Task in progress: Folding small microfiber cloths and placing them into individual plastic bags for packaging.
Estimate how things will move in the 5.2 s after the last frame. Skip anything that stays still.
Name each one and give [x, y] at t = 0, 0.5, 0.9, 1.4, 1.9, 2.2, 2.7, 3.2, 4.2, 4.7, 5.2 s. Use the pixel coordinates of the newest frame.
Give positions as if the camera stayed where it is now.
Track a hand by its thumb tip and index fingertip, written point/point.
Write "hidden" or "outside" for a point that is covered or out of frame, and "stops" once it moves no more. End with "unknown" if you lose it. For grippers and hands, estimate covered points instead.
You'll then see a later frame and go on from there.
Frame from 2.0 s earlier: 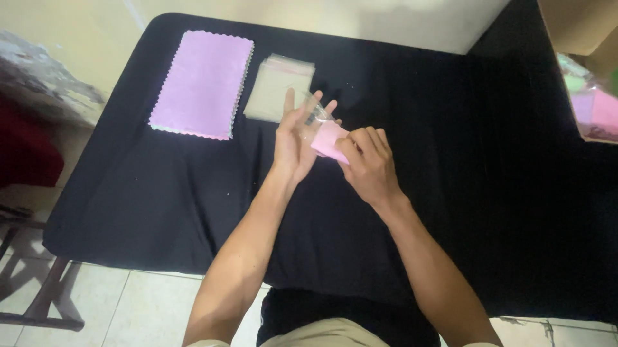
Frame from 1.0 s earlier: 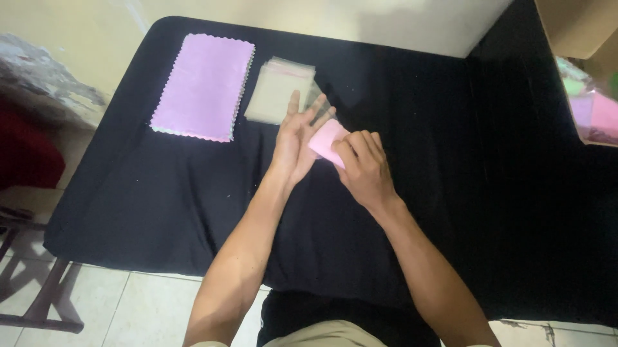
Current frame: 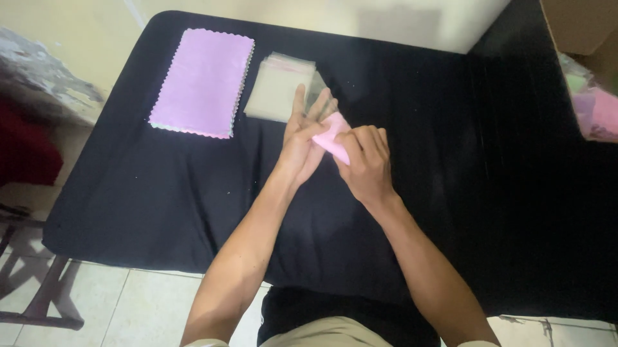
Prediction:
folded pink microfiber cloth: [334, 136] [331, 133] [331, 129] [328, 127] [328, 127] [324, 127] [326, 125] [326, 124] [315, 112] [318, 107] [295, 98]
clear plastic bag: [320, 102] [325, 96] [326, 100] [322, 105] [322, 106] [320, 109] [319, 108] [326, 112] [321, 112] [323, 114] [307, 108]
left hand: [329, 127]/[301, 87] [310, 102]/[321, 89] [320, 108]/[321, 90] [310, 102]/[332, 96] [322, 113]/[312, 94] [314, 110]/[312, 92] [308, 105]/[321, 98] [309, 105]/[337, 97] [315, 107]/[342, 101] [323, 110]/[345, 103] [304, 96]/[314, 95]
right hand: [339, 137]/[337, 145] [328, 142]/[329, 144] [331, 142]/[327, 138] [324, 144]/[325, 129] [320, 146]/[320, 125] [320, 156]/[315, 126] [337, 146]/[327, 120] [321, 159]/[314, 124] [326, 162]/[319, 126] [326, 156]/[321, 122] [337, 162]/[322, 125]

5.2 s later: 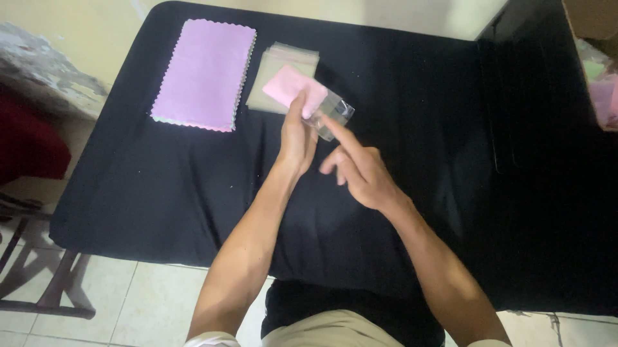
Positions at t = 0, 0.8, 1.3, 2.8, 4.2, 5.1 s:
folded pink microfiber cloth: [295, 91] [315, 94] [347, 99] [354, 126] [353, 140] [364, 140]
clear plastic bag: [307, 100] [322, 96] [354, 97] [357, 112] [355, 128] [364, 128]
left hand: [303, 88]/[314, 87] [305, 92]/[314, 86] [333, 106]/[333, 94] [337, 106]/[337, 95] [328, 109]/[335, 99] [340, 106]/[335, 90]
right hand: [337, 156]/[322, 118] [371, 125]/[355, 107] [398, 113]/[384, 94] [379, 114]/[378, 104] [397, 113]/[393, 108] [389, 116]/[386, 114]

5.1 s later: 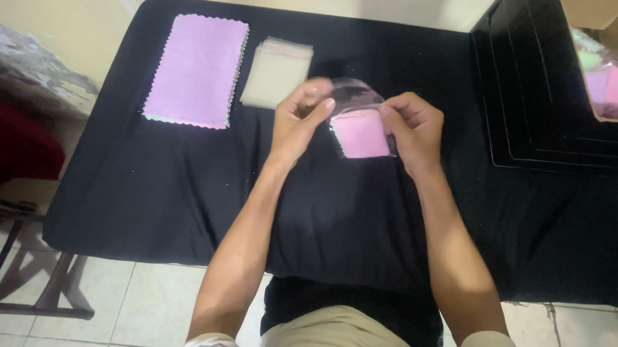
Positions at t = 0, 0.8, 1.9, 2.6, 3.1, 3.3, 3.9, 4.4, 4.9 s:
folded pink microfiber cloth: [360, 134] [364, 133] [360, 133] [362, 140] [360, 143] [368, 136] [369, 80] [361, 133] [348, 115]
clear plastic bag: [360, 121] [365, 118] [363, 122] [360, 133] [358, 141] [366, 131] [368, 79] [361, 133] [348, 113]
left hand: [335, 100]/[330, 83] [332, 109]/[324, 72] [338, 107]/[341, 94] [335, 109]/[347, 100] [332, 121]/[342, 112] [334, 111]/[341, 100] [344, 113]/[348, 110] [363, 138]/[359, 102] [356, 110]/[352, 104]
right hand: [384, 109]/[382, 107] [388, 106]/[386, 106] [390, 109]/[389, 95] [397, 112]/[389, 105] [394, 121]/[387, 108] [394, 117]/[389, 105] [399, 98]/[395, 95] [392, 114]/[384, 117] [362, 116]/[357, 112]

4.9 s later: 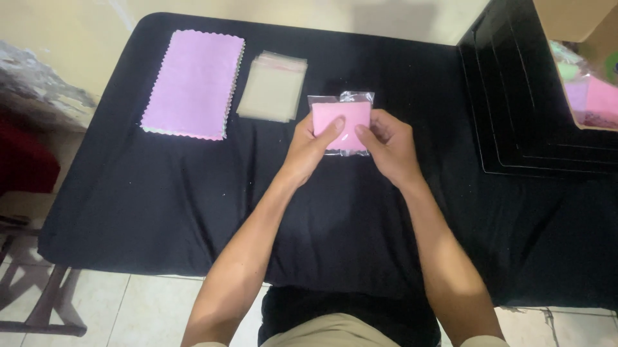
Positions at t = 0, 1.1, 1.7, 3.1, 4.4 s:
folded pink microfiber cloth: [341, 125] [367, 101] hidden hidden hidden
clear plastic bag: [341, 123] [368, 100] hidden hidden hidden
left hand: [348, 120]/[345, 114] [322, 112]/[335, 108] [361, 164]/[359, 140] [360, 166]/[358, 141] [328, 144]/[323, 129]
right hand: [354, 126]/[350, 122] [391, 113]/[378, 108] outside/[598, 50] [534, 76]/[521, 73] [401, 134]/[395, 129]

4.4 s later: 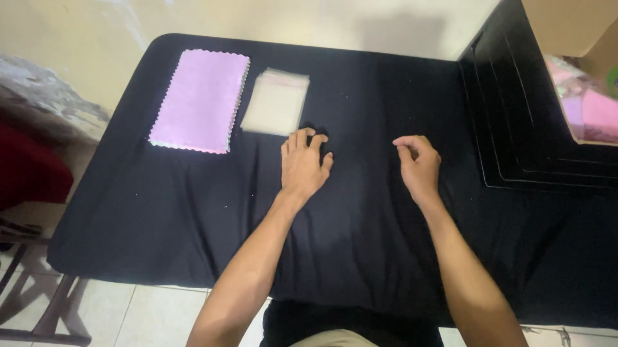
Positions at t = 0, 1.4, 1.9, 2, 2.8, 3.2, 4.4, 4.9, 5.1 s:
purple and pink two-sided cloth: [199, 100] [252, 129] [328, 141] [346, 151] [353, 204] [373, 100] [356, 184] stops
left hand: [329, 156]/[325, 141] [287, 119]/[285, 114] [291, 123]/[291, 119] [297, 128]/[300, 123] [293, 179]/[298, 180] [307, 108]/[315, 102] [326, 188]/[319, 157] [350, 184]/[345, 154] [350, 181]/[343, 153]
right hand: [402, 147]/[395, 143] [289, 107]/[285, 106] [408, 115]/[405, 93] [421, 123]/[414, 99] [443, 183]/[432, 182] [454, 107]/[449, 105] [402, 197]/[398, 171] [340, 171]/[344, 152] [355, 179]/[355, 154]

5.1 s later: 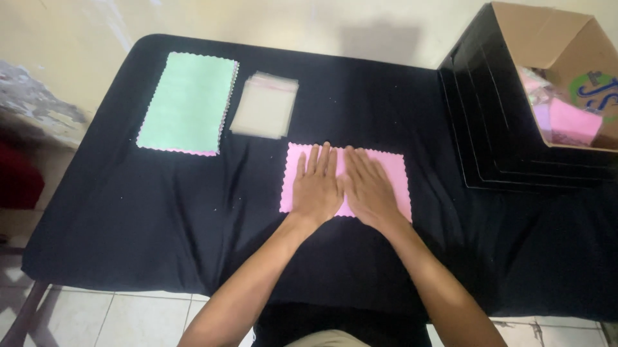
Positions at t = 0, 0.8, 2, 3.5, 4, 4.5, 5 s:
purple and pink two-sided cloth: [346, 182] [346, 182] [346, 182] [346, 182] [346, 182] [352, 162] [352, 166]
left hand: [341, 179]/[334, 152] [398, 172]/[382, 152] [330, 171]/[313, 147] [369, 187]/[359, 161] [316, 161]/[312, 142] [317, 127]/[317, 121] [304, 181]/[310, 185]
right hand: [346, 178]/[345, 154] [381, 183]/[383, 155] [350, 168]/[357, 142] [375, 179]/[381, 154] [383, 171]/[381, 149] [396, 147]/[400, 135] [399, 195]/[395, 192]

